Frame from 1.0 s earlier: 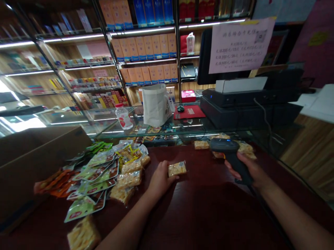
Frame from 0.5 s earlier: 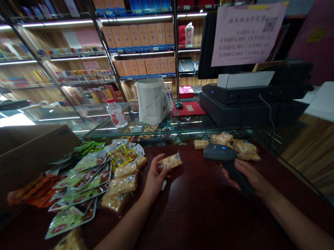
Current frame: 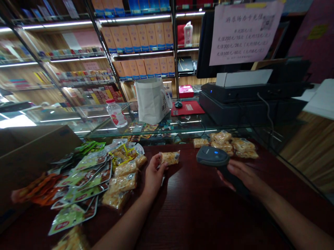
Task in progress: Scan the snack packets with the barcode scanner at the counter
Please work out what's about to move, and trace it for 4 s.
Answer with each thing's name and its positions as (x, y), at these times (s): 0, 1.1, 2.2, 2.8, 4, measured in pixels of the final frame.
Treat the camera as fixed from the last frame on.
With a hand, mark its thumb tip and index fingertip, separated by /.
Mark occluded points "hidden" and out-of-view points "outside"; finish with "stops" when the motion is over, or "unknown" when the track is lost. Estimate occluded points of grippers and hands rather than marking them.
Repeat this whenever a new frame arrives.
black handheld barcode scanner: (219, 162) (222, 162) (209, 168) (245, 150) (243, 154)
clear-wrapped yellow pastry packet: (170, 158) (169, 156) (172, 155) (188, 149) (200, 140)
left hand: (167, 162)/(163, 155) (165, 161)/(162, 154) (167, 159)/(164, 152) (186, 150)/(182, 148) unknown
right hand: (225, 166)/(219, 173) (228, 166)/(225, 174) (215, 173)/(212, 180) (251, 151)/(236, 157) (248, 154)/(236, 159)

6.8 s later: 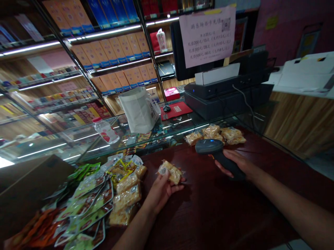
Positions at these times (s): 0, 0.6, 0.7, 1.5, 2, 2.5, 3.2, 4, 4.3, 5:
black handheld barcode scanner: (216, 151) (215, 153) (214, 153) (208, 162) (210, 161) (226, 140) (227, 144) (193, 189) (191, 194) (208, 220)
clear-wrapped yellow pastry packet: (171, 172) (169, 169) (174, 167) (169, 165) (169, 164) (194, 152) (198, 150) stops
clear-wrapped yellow pastry packet: (127, 197) (127, 197) (127, 197) (127, 197) (127, 197) (127, 197) (127, 197) (127, 204) (145, 199) (152, 201)
left hand: (169, 169)/(175, 167) (173, 172)/(169, 168) (172, 172)/(167, 169) (165, 167)/(161, 165) (165, 166)/(161, 164) (191, 151)/(188, 153) (193, 176)/(185, 163) (124, 213)/(123, 201) (147, 212)/(139, 200) (144, 202)/(144, 190)
right hand: (222, 152)/(213, 158) (220, 153)/(213, 159) (220, 153)/(212, 160) (214, 164)/(215, 173) (217, 162)/(215, 170) (231, 138)/(223, 146) (231, 143)/(224, 153) (197, 194)/(192, 200) (196, 203)/(187, 205) (215, 234)/(201, 226)

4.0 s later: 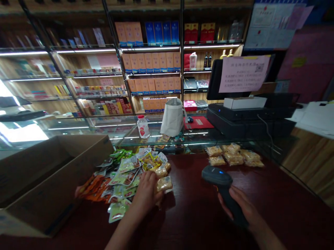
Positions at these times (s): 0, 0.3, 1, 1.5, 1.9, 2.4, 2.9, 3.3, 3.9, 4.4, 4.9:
black handheld barcode scanner: (222, 184) (220, 187) (238, 204) (229, 189) (230, 188) (230, 186) (261, 184) (268, 187) (256, 190) (233, 188) (235, 192)
clear-wrapped yellow pastry packet: (163, 184) (180, 183) (187, 184) (185, 166) (188, 162) (189, 161) (209, 148) (216, 153) (217, 155) stops
clear-wrapped yellow pastry packet: (161, 172) (161, 172) (161, 172) (161, 172) (161, 172) (161, 172) (161, 172) (161, 172) (161, 172) (168, 174) (184, 181)
left hand: (160, 190)/(160, 181) (181, 193)/(175, 183) (182, 184)/(177, 177) (180, 167)/(176, 160) (183, 164)/(179, 158) (185, 163)/(181, 157) (208, 153)/(204, 150) (213, 150)/(212, 152) (186, 171)/(185, 166) (165, 180)/(166, 170) (181, 182)/(178, 177)
right hand: (227, 187)/(219, 193) (225, 193)/(214, 196) (245, 211)/(229, 209) (235, 197)/(229, 210) (236, 197)/(232, 209) (236, 195)/(233, 208) (271, 191)/(258, 200) (277, 195)/(265, 208) (263, 197)/(251, 206) (239, 194)/(232, 206) (240, 199)/(234, 212)

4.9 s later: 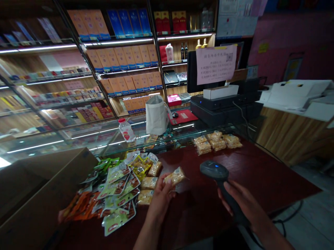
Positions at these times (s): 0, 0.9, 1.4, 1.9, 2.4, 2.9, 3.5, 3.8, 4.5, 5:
black handheld barcode scanner: (219, 177) (207, 189) (212, 184) (231, 174) (241, 172) (232, 175) (213, 181) stops
clear-wrapped yellow pastry packet: (175, 178) (175, 174) (179, 173) (195, 144) (201, 136) (201, 138) stops
clear-wrapped yellow pastry packet: (149, 183) (149, 183) (149, 183) (149, 183) (149, 183) (149, 183) (155, 185) (176, 185) (182, 185) (188, 185)
left hand: (172, 180)/(169, 175) (170, 178)/(165, 171) (176, 174)/(170, 170) (193, 146)/(189, 145) (198, 135)/(194, 135) (171, 177)/(167, 169) (162, 185)/(154, 181) (177, 190)/(171, 176) (177, 192)/(176, 181) (183, 185)/(180, 183)
right hand: (223, 183)/(220, 195) (212, 197)/(212, 207) (218, 191)/(216, 201) (238, 179)/(232, 190) (247, 180)/(241, 191) (239, 181)/(233, 193) (218, 187)/(215, 199) (221, 188)/(218, 200) (221, 186)/(218, 198) (219, 187)/(217, 199)

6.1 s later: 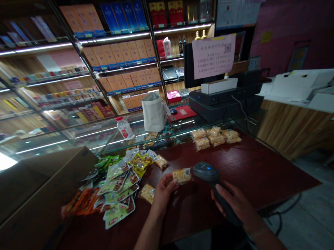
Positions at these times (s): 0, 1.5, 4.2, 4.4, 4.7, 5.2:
black handheld barcode scanner: (210, 178) (219, 172) (214, 174) (215, 173) (220, 172) (215, 172)
clear-wrapped yellow pastry packet: (182, 176) (186, 161) (202, 137) stops
clear-wrapped yellow pastry packet: (148, 194) (148, 194) (148, 194) (148, 194) (154, 196) (165, 190)
left hand: (177, 179)/(175, 175) (184, 165)/(181, 164) unknown
right hand: (215, 184)/(214, 197) (223, 179)/(219, 190) (218, 179)/(213, 183) (219, 180)/(214, 184) (224, 178)/(219, 181) (219, 179)/(215, 184)

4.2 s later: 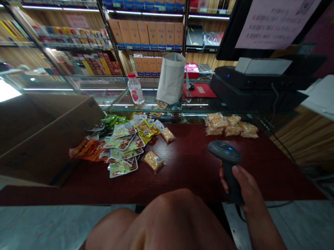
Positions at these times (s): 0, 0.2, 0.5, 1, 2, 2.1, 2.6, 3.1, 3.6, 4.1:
black handheld barcode scanner: (228, 160) (229, 159) (234, 160) (228, 159) (221, 163) (218, 165) (218, 169) (230, 165) (244, 161) (251, 164)
clear-wrapped yellow pastry packet: (153, 161) (153, 161) (157, 163) (167, 160) (176, 151) (177, 152) (179, 150) (191, 146) (205, 127) (225, 106)
right hand: (232, 166)/(223, 168) (234, 167)/(224, 169) (238, 167)/(228, 167) (232, 166)/(223, 169) (226, 173)/(219, 181) (222, 175)/(217, 182) (224, 178)/(218, 187) (237, 173)/(228, 182) (253, 169)/(236, 171) (265, 172)/(245, 170)

